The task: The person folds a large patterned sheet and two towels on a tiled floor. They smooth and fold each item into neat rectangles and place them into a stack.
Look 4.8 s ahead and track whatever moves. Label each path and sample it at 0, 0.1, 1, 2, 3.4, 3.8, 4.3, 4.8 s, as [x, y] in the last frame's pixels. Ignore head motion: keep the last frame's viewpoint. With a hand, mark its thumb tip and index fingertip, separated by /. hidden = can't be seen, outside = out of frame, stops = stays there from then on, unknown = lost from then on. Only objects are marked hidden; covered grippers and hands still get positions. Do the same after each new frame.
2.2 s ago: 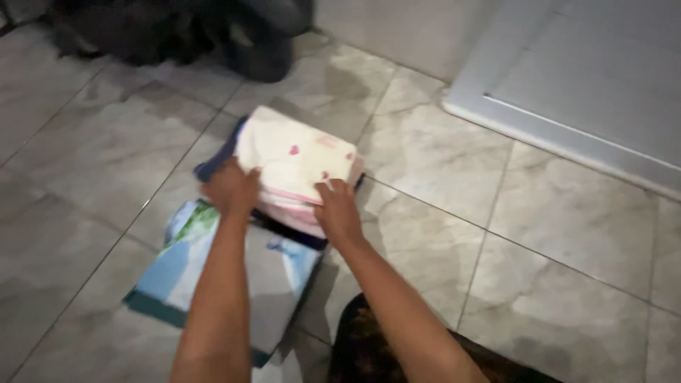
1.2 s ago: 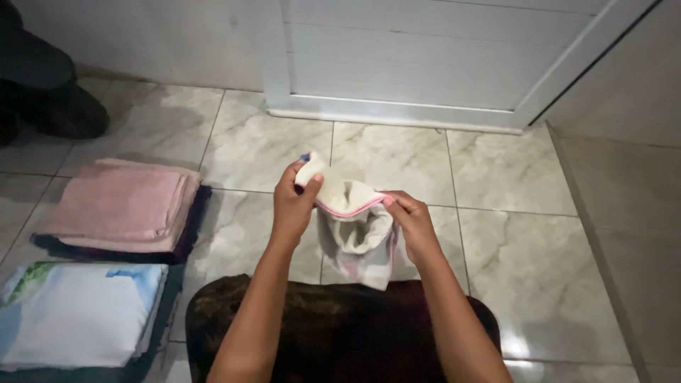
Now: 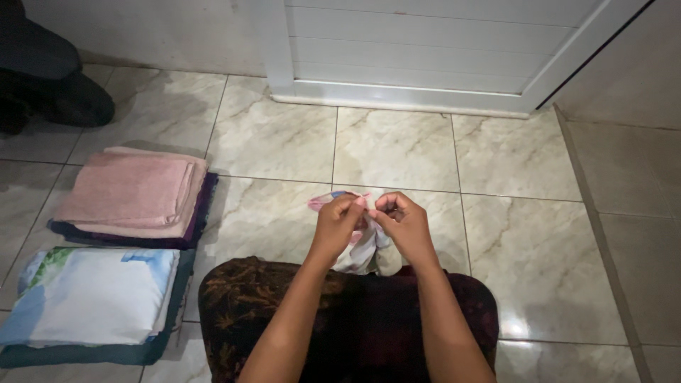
cream towel with pink hearts: [364, 236] [364, 235] [372, 231] [348, 213] [386, 192] [381, 185] [367, 151] [383, 97]
left hand: [362, 202]/[365, 213] [363, 207]/[366, 208] [373, 225]/[377, 202] [366, 140]/[363, 134] [322, 206]/[325, 197] [290, 157]/[282, 144] [250, 93]/[260, 79] [251, 80]/[260, 66]
right hand: [371, 212]/[376, 206] [373, 210]/[377, 205] [391, 199]/[384, 196] [365, 202]/[370, 185] [467, 93]/[461, 107] [475, 178]/[486, 140] [498, 100]/[493, 92] [535, 103]/[531, 101]

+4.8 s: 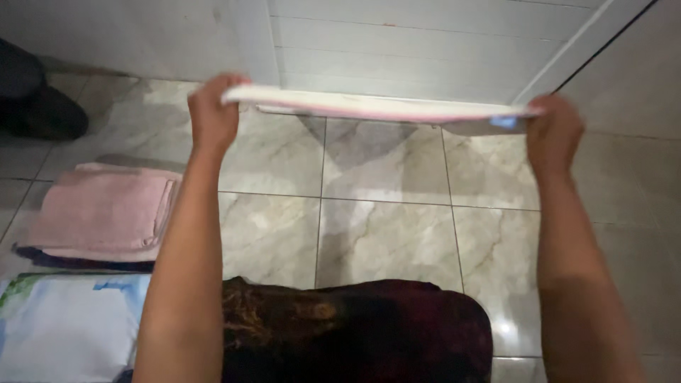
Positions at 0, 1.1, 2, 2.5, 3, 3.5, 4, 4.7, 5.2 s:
cream towel with pink hearts: [378, 110] [366, 187] [366, 184] [367, 185] [368, 184] [373, 182] [371, 184] [370, 199] [371, 187]
left hand: [235, 93]/[244, 78] [264, 250]/[260, 247] [349, 228]/[341, 204] [305, 212]/[285, 197] [336, 213]/[329, 193] [338, 239]/[328, 222] [317, 239]/[317, 234] [274, 245]/[273, 242] [287, 183]/[288, 181]
right hand: [541, 116]/[536, 114] [471, 257]/[473, 259] [391, 230]/[406, 210] [432, 222]/[454, 213] [406, 219]/[415, 200] [389, 260]/[392, 242] [404, 258]/[400, 249] [462, 264]/[462, 261] [460, 201]/[461, 199]

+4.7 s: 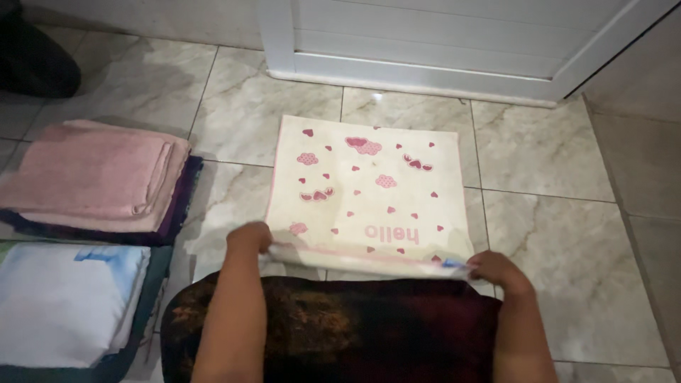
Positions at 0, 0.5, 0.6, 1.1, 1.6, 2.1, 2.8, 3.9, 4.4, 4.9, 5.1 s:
cream towel with pink hearts: [368, 197] [369, 184] [368, 182] [363, 182] [360, 182] [367, 184] [367, 183] [366, 183] [365, 200] [370, 185] [372, 183]
left hand: [261, 245]/[261, 241] [277, 177]/[278, 174] [276, 177]/[277, 175] [290, 167]/[275, 160] [352, 218]/[350, 193] [345, 208]/[334, 183] [321, 190]/[301, 168] [286, 220]/[298, 203] [265, 231]/[276, 229] [276, 157]/[272, 146] [285, 171]/[283, 150]
right hand: [466, 271]/[466, 267] [467, 202]/[468, 199] [466, 202]/[467, 200] [438, 198]/[450, 181] [375, 218]/[384, 194] [396, 213]/[408, 193] [425, 202]/[441, 186] [444, 241]/[422, 216] [472, 252]/[462, 243] [473, 184]/[474, 182] [458, 191]/[473, 175]

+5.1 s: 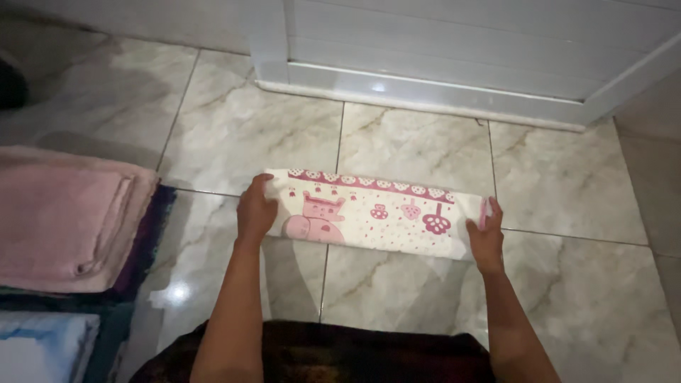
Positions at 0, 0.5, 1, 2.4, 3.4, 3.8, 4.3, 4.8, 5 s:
cream towel with pink hearts: [372, 214] [361, 212] [359, 212] [386, 240] [338, 242] [328, 239] [334, 241] stops
left hand: [272, 199]/[270, 176] [345, 219]/[340, 192] [347, 219]/[343, 193] [341, 228]/[335, 201] [311, 195]/[342, 198] [298, 233]/[300, 207] [363, 250]/[362, 220] [321, 230]/[309, 205] [317, 231]/[292, 208]
right hand: [470, 222]/[487, 204] [398, 228]/[407, 204] [401, 221]/[416, 199] [474, 248]/[492, 241] [358, 226]/[371, 195] [370, 242]/[380, 217] [366, 243]/[374, 218] [363, 243]/[380, 220] [365, 245]/[380, 222]

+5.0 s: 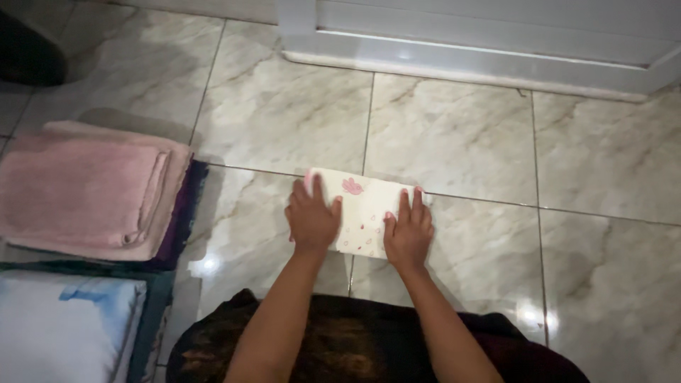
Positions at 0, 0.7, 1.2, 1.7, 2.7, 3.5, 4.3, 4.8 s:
cream towel with pink hearts: [362, 213] [622, 254] outside outside [662, 292] stops
dusty pink towel: [79, 186] [79, 186] [79, 186] [79, 186] [79, 186] [60, 184] [168, 138] [385, 204]
left hand: [340, 200]/[314, 176] [569, 206]/[552, 163] [634, 243]/[632, 210] [639, 284]/[651, 259] [409, 237]/[404, 235] [83, 213]/[42, 245] [139, 156]/[173, 138] [398, 220]/[376, 180]
right hand: [389, 215]/[406, 192] [587, 272]/[619, 280] [621, 327]/[668, 357] [626, 307]/[659, 313] [455, 257]/[450, 245] [95, 246]/[74, 213] [222, 243]/[206, 195] [404, 227]/[400, 205]

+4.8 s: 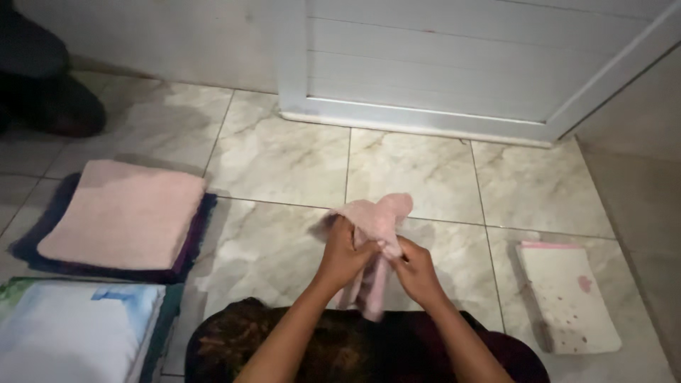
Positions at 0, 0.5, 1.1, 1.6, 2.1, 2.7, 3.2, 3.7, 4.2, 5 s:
dusty pink towel: [372, 239] [406, 265] [392, 248] [397, 251] [397, 274] [391, 271] [395, 263] [396, 245] [432, 115] [389, 216]
left hand: [382, 243]/[364, 217] [401, 254]/[392, 221] [368, 263]/[375, 254] [366, 271]/[374, 256] [353, 249]/[353, 241] [338, 235]/[330, 227] [318, 228]/[315, 222] [310, 176]/[310, 169] [302, 110]/[309, 107] [285, 272]/[282, 268]
right hand: [387, 254]/[383, 238] [424, 248]/[410, 240] [431, 246]/[426, 231] [420, 275]/[419, 262] [425, 266]/[422, 263] [448, 259]/[459, 253] [502, 243]/[500, 234] [490, 211]/[492, 199] [597, 125]/[592, 119] [475, 295]/[480, 291]

